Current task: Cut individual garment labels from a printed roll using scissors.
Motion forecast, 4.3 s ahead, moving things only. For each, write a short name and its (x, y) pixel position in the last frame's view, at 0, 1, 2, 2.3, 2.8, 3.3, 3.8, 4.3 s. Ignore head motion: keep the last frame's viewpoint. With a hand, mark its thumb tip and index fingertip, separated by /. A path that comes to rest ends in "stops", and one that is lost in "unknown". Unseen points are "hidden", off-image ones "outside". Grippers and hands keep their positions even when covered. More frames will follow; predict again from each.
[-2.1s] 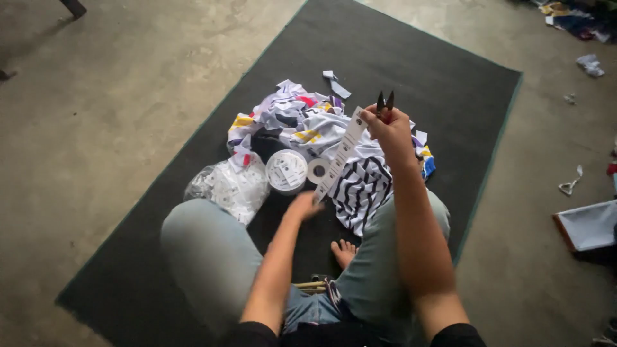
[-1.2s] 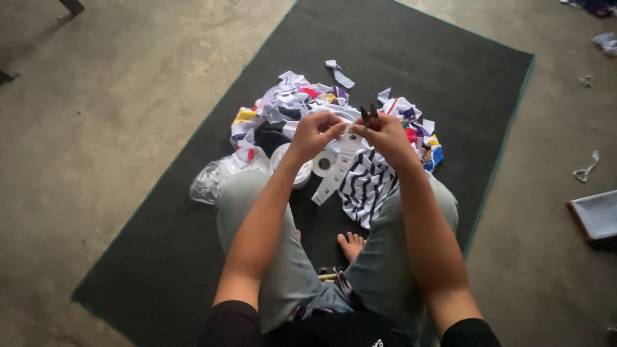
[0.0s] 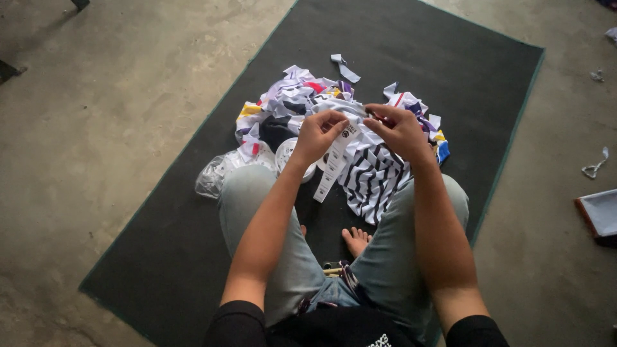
black thread snips: (379, 118) (372, 122) (375, 109) (375, 113) (376, 105) (393, 96) (415, 94) (414, 95)
white printed label strip on roll: (336, 159) (335, 160) (336, 158) (339, 155) (343, 148) (353, 141) (358, 140) (350, 144)
left hand: (350, 123)/(351, 119) (351, 123)/(351, 120) (353, 123)/(351, 118) (358, 120)/(357, 114) (356, 107)/(355, 104) (368, 113)/(364, 102) (372, 109)/(369, 102) (361, 124)/(360, 115)
right hand: (364, 124)/(364, 107) (365, 131)/(360, 121) (372, 109)/(365, 106) (358, 124)/(359, 117) (359, 116)/(361, 113) (374, 108)/(375, 108) (396, 101)/(400, 90) (403, 105)/(407, 83)

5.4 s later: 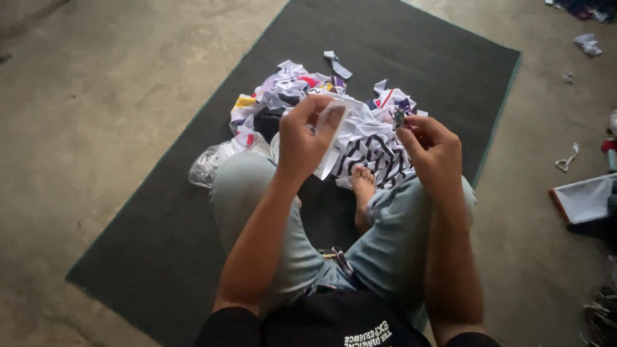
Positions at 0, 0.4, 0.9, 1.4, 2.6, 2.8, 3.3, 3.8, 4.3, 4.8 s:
black thread snips: (399, 119) (391, 125) (387, 125) (385, 126) (375, 129) (371, 135) (369, 141) stops
white printed label strip on roll: (331, 145) (307, 157) (297, 151) (281, 147) (334, 166) (333, 170) stops
left hand: (342, 108)/(339, 107) (314, 123)/(310, 123) (296, 115)/(292, 116) (272, 109)/(270, 110) (349, 143)/(349, 140) (348, 145)/(351, 139) (347, 146)/(353, 137) (349, 144)/(353, 136) stops
right hand: (398, 128)/(403, 117) (384, 130)/(389, 123) (374, 126)/(382, 120) (373, 129)/(381, 123) (372, 130)/(364, 119) (367, 138)/(361, 123) (359, 147)/(355, 133) stops

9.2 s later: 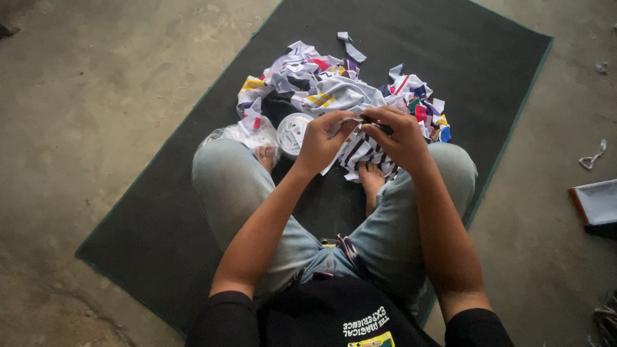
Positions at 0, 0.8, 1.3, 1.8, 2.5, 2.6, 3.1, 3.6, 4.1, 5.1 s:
black thread snips: (372, 121) (384, 111) (375, 120) (373, 122) (373, 122) (372, 123) (387, 111) (380, 112) (372, 124) (372, 126)
right hand: (363, 127)/(360, 114) (375, 112)/(371, 104) (366, 125)/(363, 113) (365, 128)/(362, 115) (365, 129)/(362, 116) (365, 129)/(360, 116) (384, 113)/(377, 107) (381, 114)/(369, 108) (364, 131)/(358, 115) (364, 131)/(359, 116)

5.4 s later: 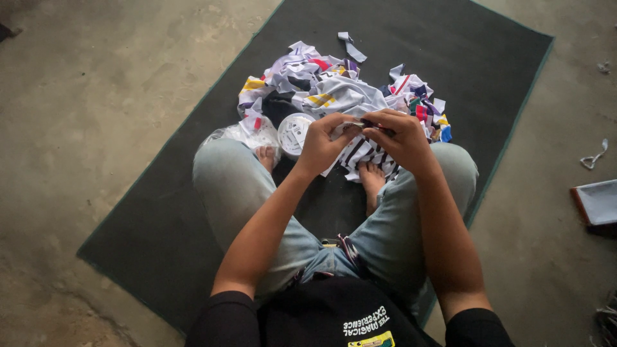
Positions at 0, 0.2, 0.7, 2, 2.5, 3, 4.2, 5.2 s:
black thread snips: (372, 124) (372, 124) (381, 115) (374, 126) (388, 102) (385, 119) (401, 100) (414, 73)
white printed label strip on roll: (340, 152) (340, 152) (340, 152) (341, 153) (343, 152) (348, 149) (364, 139) (360, 90)
left hand: (358, 126)/(360, 120) (359, 126)/(360, 123) (359, 127)/(359, 121) (361, 126)/(361, 123) (359, 122)/(361, 118) (365, 129)/(369, 119) (353, 159)/(348, 129) (366, 76)/(372, 42)
right hand: (365, 132)/(360, 115) (365, 133)/(360, 117) (378, 118)/(370, 109) (366, 131)/(362, 119) (395, 105)/(380, 102) (370, 123)/(369, 119) (386, 109)/(387, 111) (401, 78)/(415, 88)

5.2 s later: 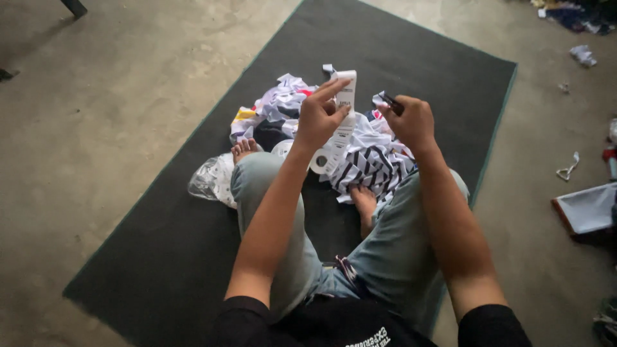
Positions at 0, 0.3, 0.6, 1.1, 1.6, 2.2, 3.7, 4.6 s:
black thread snips: (391, 103) (376, 113) (370, 115) (368, 122) stops
white printed label strip on roll: (342, 120) (349, 123) (353, 131) stops
left hand: (347, 108)/(350, 79) (353, 118)/(355, 85) (358, 127)/(361, 92) (360, 127)/(363, 93) (359, 128)/(361, 95) (357, 128)/(359, 96) (358, 131)/(362, 98) (357, 133)/(362, 98)
right hand: (379, 108)/(394, 116) (370, 114)/(378, 121) (367, 117)/(370, 122) (367, 121)/(368, 126) (368, 122)/(366, 127) (367, 123)/(366, 129) stops

